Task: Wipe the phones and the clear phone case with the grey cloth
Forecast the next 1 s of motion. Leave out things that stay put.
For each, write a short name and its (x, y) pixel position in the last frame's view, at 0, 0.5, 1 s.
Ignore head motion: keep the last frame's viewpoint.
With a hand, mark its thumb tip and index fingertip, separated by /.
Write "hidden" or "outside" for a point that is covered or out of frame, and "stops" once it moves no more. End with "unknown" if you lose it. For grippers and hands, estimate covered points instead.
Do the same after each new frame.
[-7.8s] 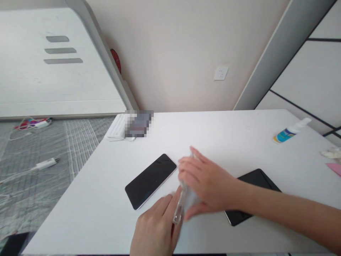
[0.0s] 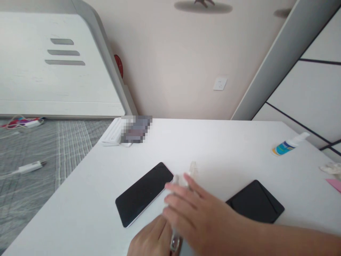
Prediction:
right hand: (174, 235)/(169, 201) outside/(169, 193) outside/(175, 192)

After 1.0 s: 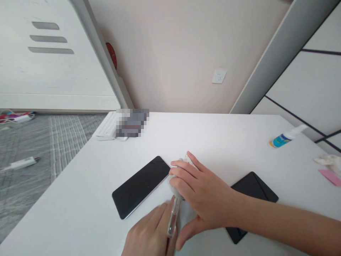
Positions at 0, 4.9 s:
clear phone case: (177, 203) (177, 223)
grey cloth: (177, 179) (180, 205)
left hand: (182, 219)/(178, 214) (170, 221)/(176, 221)
right hand: (173, 254)/(172, 186) (176, 211)/(172, 196)

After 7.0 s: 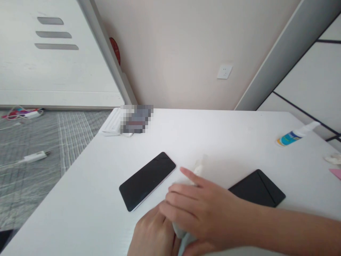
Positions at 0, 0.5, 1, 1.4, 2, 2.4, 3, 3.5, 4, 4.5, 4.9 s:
clear phone case: (196, 174) (184, 197) (183, 212) (198, 181) (180, 209) (184, 203) (200, 180) (180, 212) (185, 205) (194, 178) (188, 192)
grey cloth: (182, 220) (188, 180) (186, 198) (175, 192) (179, 192) (188, 189) (176, 189) (184, 201) (190, 193) (174, 199) (182, 208)
left hand: (178, 216)/(179, 224) (177, 213)/(180, 220) (176, 215)/(180, 219) (170, 218)/(178, 225) (182, 214)/(179, 217) (179, 213)/(182, 209) (175, 215)/(178, 223) (176, 214)/(178, 221) (175, 216)/(181, 217) (170, 218)/(178, 223) (174, 216)/(179, 222)
right hand: (176, 247)/(168, 197) (178, 225)/(174, 178) (174, 230)/(177, 193) (174, 244)/(167, 209) (179, 248)/(173, 186) (179, 250)/(188, 194) (178, 248)/(166, 198) (178, 251)/(171, 191) (175, 237)/(174, 191) (176, 239)/(164, 203) (175, 246)/(166, 193)

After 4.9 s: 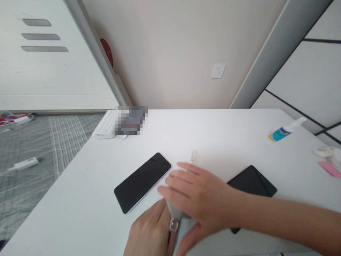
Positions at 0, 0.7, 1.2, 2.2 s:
clear phone case: (184, 192) (189, 174) (178, 196) (183, 198)
grey cloth: (176, 208) (171, 213) (179, 175) (184, 177)
left hand: (169, 216)/(175, 222) (170, 215)/(173, 228) (176, 213)/(179, 209) (172, 214)/(179, 206)
right hand: (169, 246)/(161, 194) (165, 241)/(158, 201) (170, 239)/(165, 179) (171, 244)/(172, 182)

